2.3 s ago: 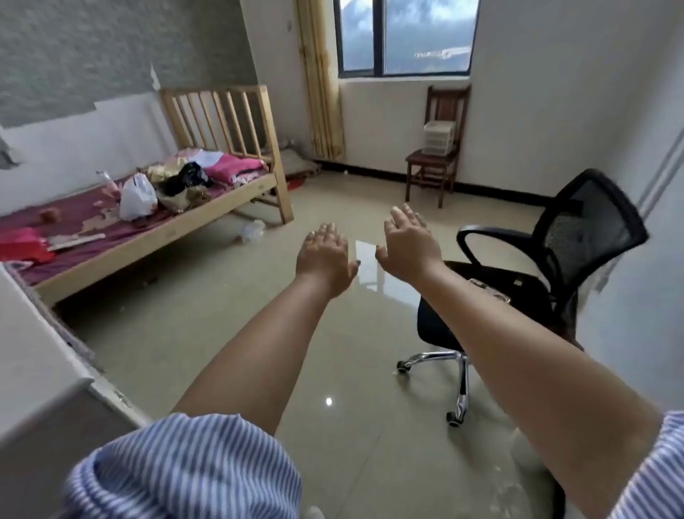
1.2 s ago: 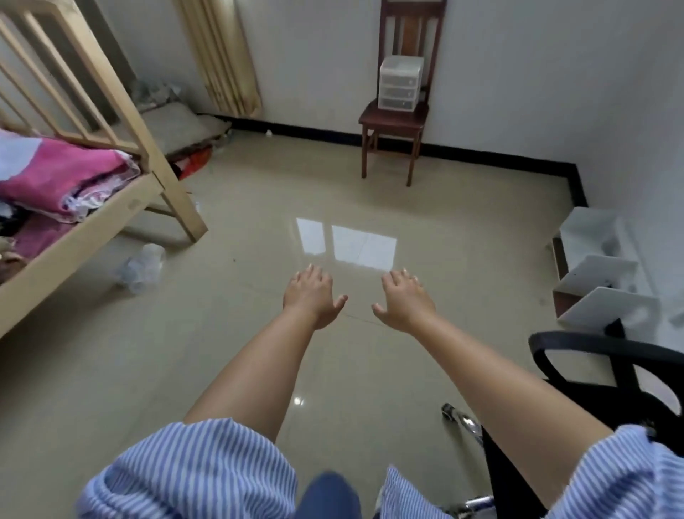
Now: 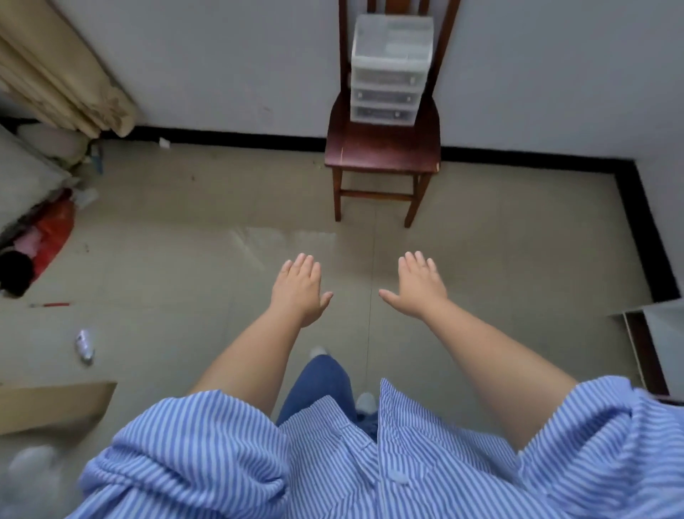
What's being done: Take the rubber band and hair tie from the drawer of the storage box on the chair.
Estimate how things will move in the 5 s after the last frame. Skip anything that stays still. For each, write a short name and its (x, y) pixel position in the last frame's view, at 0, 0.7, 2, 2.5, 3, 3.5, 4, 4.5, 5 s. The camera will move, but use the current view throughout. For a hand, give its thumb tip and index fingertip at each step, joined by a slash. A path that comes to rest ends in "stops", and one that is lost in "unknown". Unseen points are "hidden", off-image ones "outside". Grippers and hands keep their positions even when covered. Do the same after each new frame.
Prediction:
white plastic storage box: (389, 70) (389, 70) (389, 70) (389, 70) (389, 70) (398, 51) (400, 33) outside hidden
clear plastic drawer: (383, 116) (383, 116) (390, 121) (389, 117) (389, 117) (380, 92) (384, 88) hidden hidden
grey-white scrunchie: hidden hidden (373, 87) (369, 100) (363, 76) (353, 56) (400, 51) (458, 45) (553, 311)
yellow rubber band: hidden hidden (410, 90) (405, 89) (383, 113) (379, 70) (399, 65) (479, 41) (530, 328)
left hand: (330, 287)/(314, 256) (366, 82)/(357, 71) (367, 86)/(370, 77) (371, 107)/(378, 104) (358, 74)/(362, 75) (350, 49)/(352, 53) (355, 61)/(362, 58) (448, 28)/(458, 40) (578, 284)/(567, 301)
right hand: (380, 288)/(404, 253) (388, 88)/(402, 92) (384, 109)/(380, 111) (413, 100)/(408, 107) (390, 115)/(382, 120) (380, 79)/(376, 72) (400, 73)/(400, 61) (485, 43)/(481, 55) (528, 342)/(506, 346)

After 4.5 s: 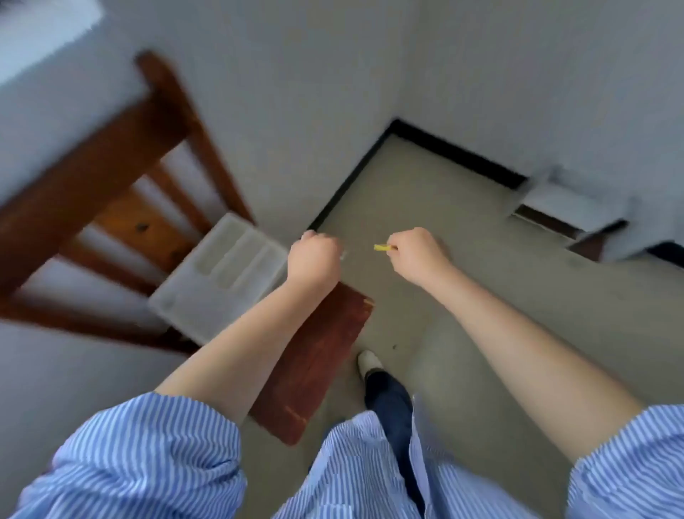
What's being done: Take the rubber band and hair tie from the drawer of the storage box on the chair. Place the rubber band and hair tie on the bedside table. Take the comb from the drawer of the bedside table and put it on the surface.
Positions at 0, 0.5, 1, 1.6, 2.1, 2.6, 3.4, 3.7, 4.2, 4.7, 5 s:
grey-white scrunchie: (342, 255) outside hidden hidden hidden hidden hidden hidden hidden hidden hidden
yellow rubber band: (383, 247) outside hidden hidden hidden hidden hidden hidden hidden hidden hidden
left hand: (322, 258)/(337, 252) outside unknown
right hand: (394, 246)/(393, 253) outside unknown

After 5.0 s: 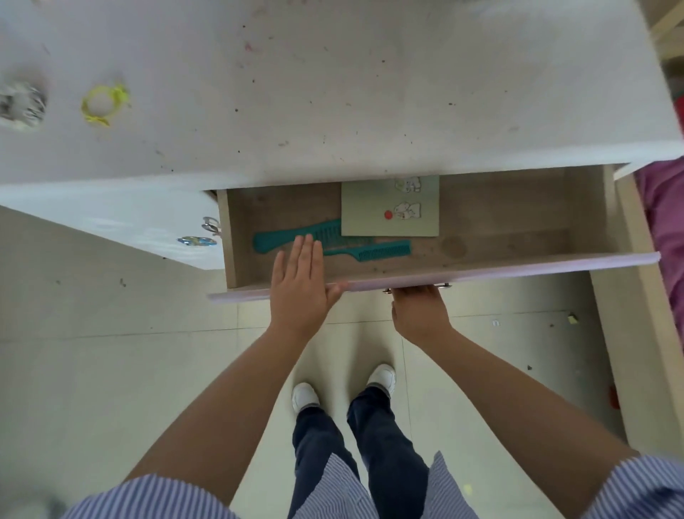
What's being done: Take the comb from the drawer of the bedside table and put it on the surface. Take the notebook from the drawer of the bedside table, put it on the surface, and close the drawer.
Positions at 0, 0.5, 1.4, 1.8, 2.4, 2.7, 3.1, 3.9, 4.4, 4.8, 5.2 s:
purple-fronted wooden drawer: (427, 244) (423, 260) stops
teal wide-tooth comb: (299, 235) (305, 235) (296, 209) (195, 136) (164, 75) (169, 73) (183, 97) stops
teal tail comb: (366, 251) (348, 253) (337, 250) (315, 177) (241, 83) (238, 73) (246, 75) stops
light green notebook: (390, 208) (390, 208) (390, 208) (390, 208) (390, 208) (390, 208) (390, 208) (419, 206) (386, 115) (360, 118) (351, 89)
left hand: (350, 280)/(313, 243) (295, 255)/(286, 239) (276, 237)/(266, 230) (197, 200)/(177, 177) (181, 138)/(170, 113) (184, 123)/(165, 95) (330, 239)/(331, 221) (359, 242)/(334, 240) (316, 154)/(321, 160) (318, 138)/(298, 167) (346, 188)/(326, 164)
right hand: (398, 299)/(395, 280) (357, 244)/(357, 244) (354, 251)/(349, 250) (316, 185)/(312, 182) (245, 105)/(236, 79) (247, 100)/(243, 68) (409, 237)/(407, 228) (424, 224)/(416, 209) (413, 67)/(423, 36) (382, 134)/(371, 105) (373, 168)/(372, 116)

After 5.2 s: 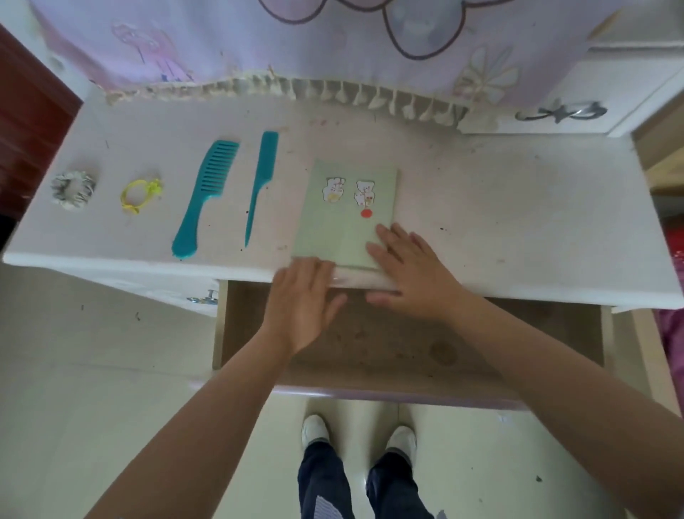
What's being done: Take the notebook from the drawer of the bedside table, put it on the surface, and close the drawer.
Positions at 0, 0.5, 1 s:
purple-fronted wooden drawer: (415, 358) (408, 353) (404, 310)
left hand: (335, 297)/(319, 274) (372, 392)/(348, 337) (352, 332)/(335, 264)
right hand: (359, 288)/(367, 234) (441, 409)/(411, 341) (447, 352)/(451, 295)

